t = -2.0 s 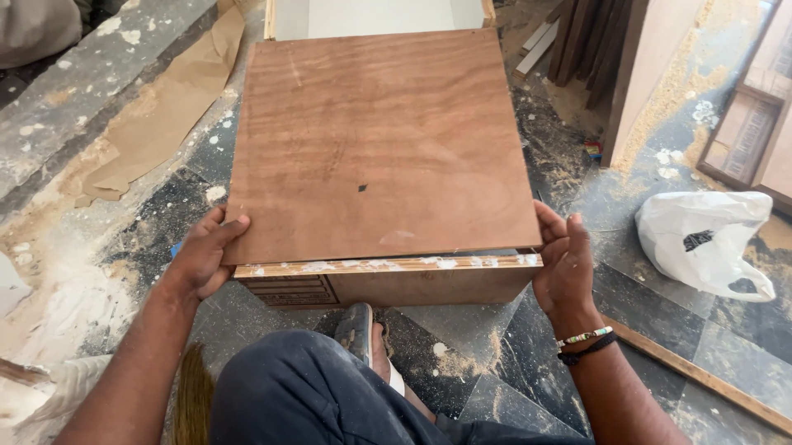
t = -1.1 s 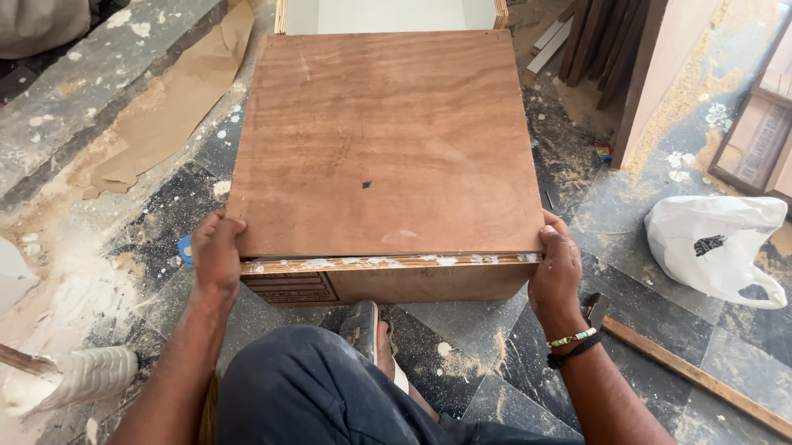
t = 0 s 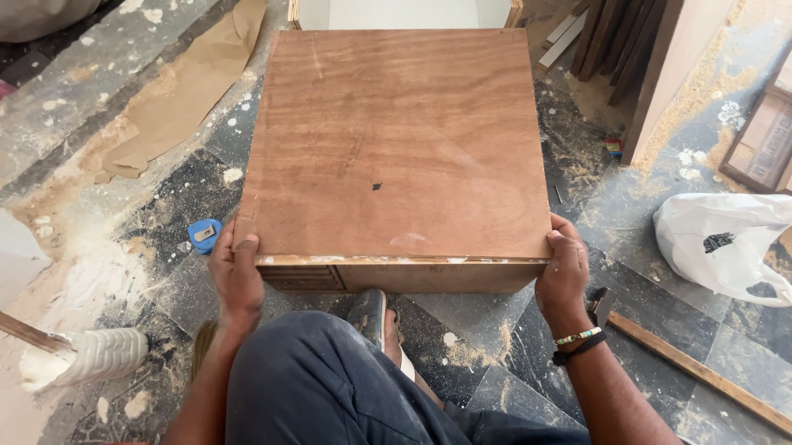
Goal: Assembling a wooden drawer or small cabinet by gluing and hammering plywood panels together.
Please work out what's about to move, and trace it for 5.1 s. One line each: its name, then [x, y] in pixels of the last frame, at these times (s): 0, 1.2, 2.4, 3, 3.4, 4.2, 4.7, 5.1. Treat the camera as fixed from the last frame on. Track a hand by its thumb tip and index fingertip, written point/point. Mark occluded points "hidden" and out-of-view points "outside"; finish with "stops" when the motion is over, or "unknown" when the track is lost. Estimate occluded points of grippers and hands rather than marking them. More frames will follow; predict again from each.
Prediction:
brown plywood panel: [398, 136] [402, 136] [405, 144] [401, 147] [392, 150] [397, 150] stops
left hand: [250, 238]/[245, 212] [249, 235]/[247, 209] [287, 262]/[237, 228] [277, 261]/[238, 235] [269, 262]/[257, 253] [267, 261]/[244, 251] [269, 261]/[237, 225] [262, 263]/[238, 231]
right hand: [557, 236]/[539, 213] [558, 231]/[541, 212] [551, 248]/[556, 209] [545, 261]/[543, 233] [548, 260]/[555, 239] [550, 260]/[552, 256] [548, 262]/[554, 252] [545, 263]/[545, 244]

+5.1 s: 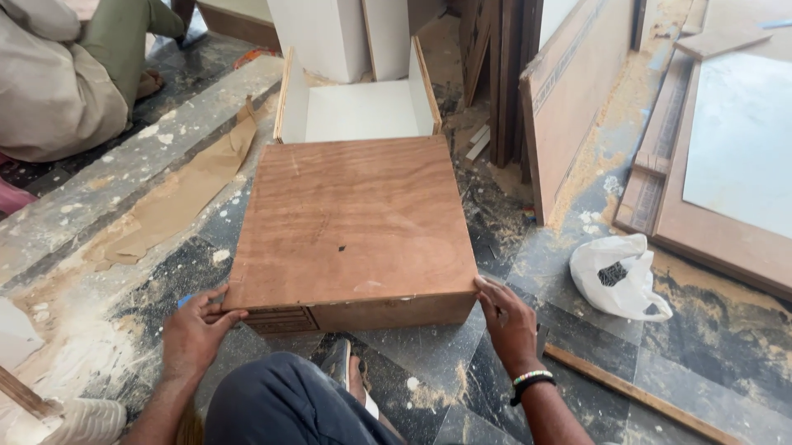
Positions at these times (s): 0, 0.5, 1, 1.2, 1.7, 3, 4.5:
left hand: [242, 313]/[223, 288] [236, 315]/[219, 292] [234, 321]/[214, 288] [246, 287]/[228, 268] [447, 306]/[452, 251] [450, 305]/[452, 250] [431, 280]/[438, 252]
right hand: [479, 296]/[477, 280] [478, 295]/[474, 279] [477, 294]/[479, 274] [481, 292]/[481, 271] [477, 290]/[475, 277] [476, 298]/[476, 279] [531, 271]/[532, 267]

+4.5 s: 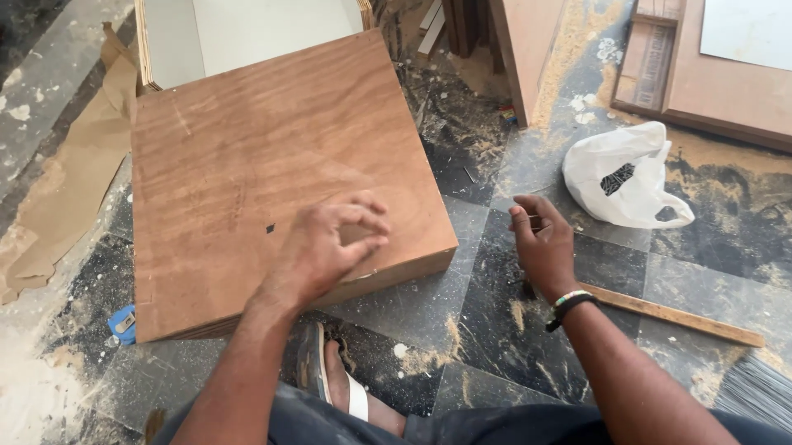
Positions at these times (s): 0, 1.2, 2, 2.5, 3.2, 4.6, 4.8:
wooden-handled hammer: [643, 308] [643, 308] [603, 296] [607, 262] [586, 291] [543, 310] [538, 316]
small metal nail: [535, 216] [534, 262] [418, 232] [414, 230] [419, 234] stops
left hand: [386, 257]/[390, 218] [508, 342]/[470, 342] [416, 248]/[420, 237] [415, 233]/[415, 228] [420, 240]/[418, 234] stops
right hand: [511, 209]/[512, 202] [544, 256]/[535, 258] [591, 323]/[601, 281] [616, 271]/[621, 273] [597, 339]/[574, 310] [543, 365]/[557, 313] [530, 363]/[544, 323]

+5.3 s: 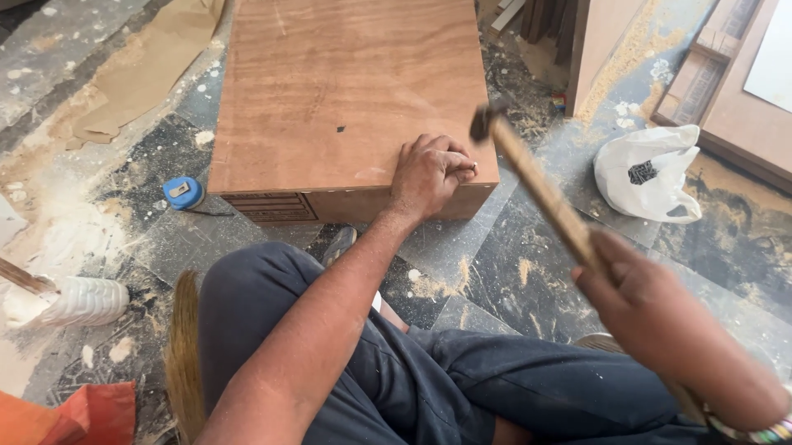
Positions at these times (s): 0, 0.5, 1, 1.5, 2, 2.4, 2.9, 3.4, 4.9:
wooden-handled hammer: [575, 237] [585, 255] [570, 294] [562, 293] [561, 291] [545, 206] [557, 256] [551, 255] [577, 237]
small metal nail: [475, 167] [467, 167] [461, 175] stops
left hand: [472, 177]/[469, 172] [470, 175]/[467, 172] [456, 196]/[455, 132] [451, 197]/[451, 133] [455, 193]/[452, 132] [450, 193]/[449, 132] [446, 200]/[439, 136] [451, 201]/[438, 133] [452, 197]/[439, 127]
right hand: [573, 272]/[584, 260] [572, 277]/[559, 263] [569, 298]/[541, 287] [558, 305]/[532, 286] [559, 301]/[532, 282] [531, 210]/[524, 200] [541, 276]/[536, 256] [536, 290]/[533, 284] [566, 265]/[584, 270]

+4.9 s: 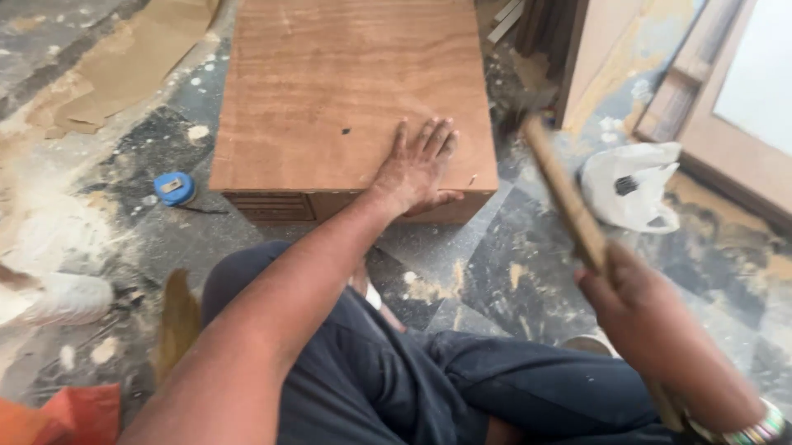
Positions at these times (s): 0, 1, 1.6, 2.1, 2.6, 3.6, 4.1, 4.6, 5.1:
wooden-handled hammer: [592, 247] [617, 229] outside outside outside [594, 271] [557, 277] [539, 276] [536, 283]
left hand: [465, 202]/[456, 134] [471, 202]/[461, 133] [471, 204]/[460, 136] [471, 204]/[462, 135] [473, 205]/[464, 137] [481, 197]/[482, 176] [452, 99]/[437, 133] [233, 204]/[193, 164] [241, 203]/[219, 175]
right hand: [581, 273]/[596, 278] [604, 268]/[602, 274] [640, 244]/[633, 225] [708, 235]/[704, 221] [670, 256]/[667, 257] [568, 262]/[549, 267] [536, 269]/[533, 282] [533, 280]/[535, 291] [534, 289]/[539, 303]

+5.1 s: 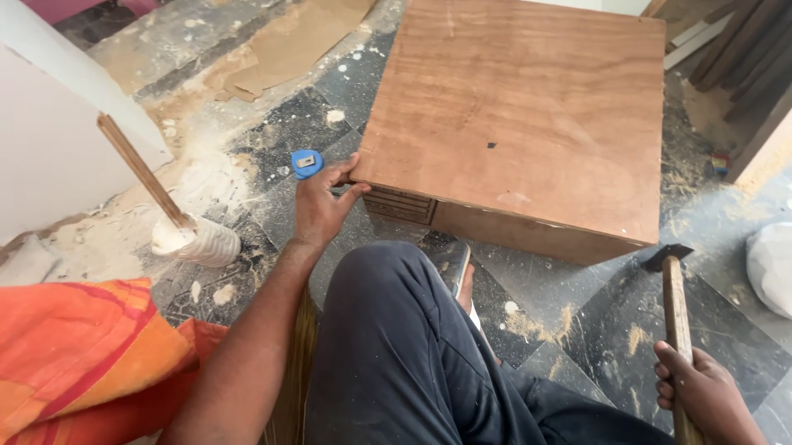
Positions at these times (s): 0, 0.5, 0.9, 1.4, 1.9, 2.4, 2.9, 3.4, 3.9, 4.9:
wooden-handled hammer: [678, 344] [697, 343] [693, 341] [690, 338] [690, 337] [710, 334] [704, 331] [704, 331] [704, 331] [729, 298]
left hand: [371, 189]/[355, 157] [373, 182]/[357, 154] [378, 178]/[365, 163] [378, 176]/[369, 164] [369, 170]/[354, 149] [516, 221]/[512, 185] [531, 159]/[534, 162] [532, 205]/[504, 187] [570, 158]/[565, 164] [518, 171]/[523, 166]
right hand: [660, 346]/[661, 363] [664, 335]/[665, 351] [661, 334]/[661, 350] [661, 333]/[661, 348] [658, 331]/[659, 348] [674, 313]/[683, 330] outside outside outside [717, 312]/[716, 324]

